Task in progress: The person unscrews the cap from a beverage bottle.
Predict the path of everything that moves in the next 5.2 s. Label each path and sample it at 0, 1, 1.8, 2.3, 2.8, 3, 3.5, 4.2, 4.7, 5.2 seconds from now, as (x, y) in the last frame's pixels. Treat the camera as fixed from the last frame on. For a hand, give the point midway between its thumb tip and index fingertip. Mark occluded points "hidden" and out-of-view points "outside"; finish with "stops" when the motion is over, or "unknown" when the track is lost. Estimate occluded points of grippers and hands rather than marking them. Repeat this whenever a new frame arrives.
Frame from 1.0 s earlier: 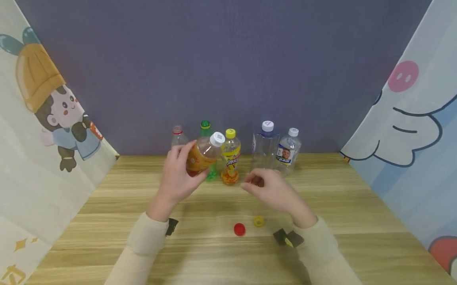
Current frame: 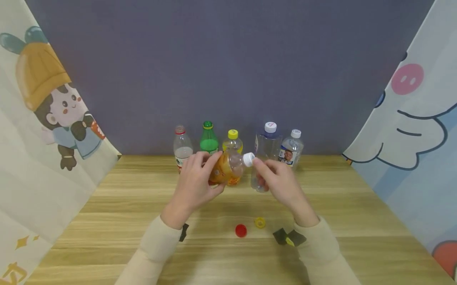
clear bottle with orange label: (221, 169) (225, 174) (223, 176) (223, 177) (222, 178) (223, 176) (225, 177) (224, 179) stops
white bottle cap: (249, 160) (258, 169) (256, 171) (255, 171) (254, 173) (255, 172) (258, 171) (254, 173) stops
left hand: (224, 170) (232, 176) (228, 177) (228, 177) (228, 178) (227, 177) (231, 177) (225, 180) stops

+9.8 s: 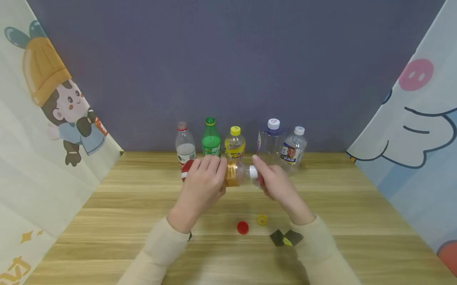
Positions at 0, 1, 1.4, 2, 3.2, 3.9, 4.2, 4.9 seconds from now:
left hand: (223, 169) (227, 175) (229, 179) (230, 182) (232, 174) (229, 177) (228, 175) (227, 173)

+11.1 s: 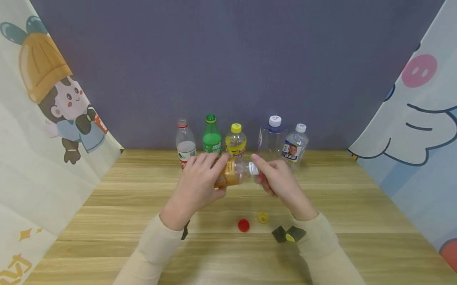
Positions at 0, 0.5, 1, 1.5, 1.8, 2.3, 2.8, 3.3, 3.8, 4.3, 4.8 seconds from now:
right hand: (259, 171) (256, 172) (254, 173) (252, 172) (252, 172) (251, 169) (255, 162) (262, 169) (257, 171) stops

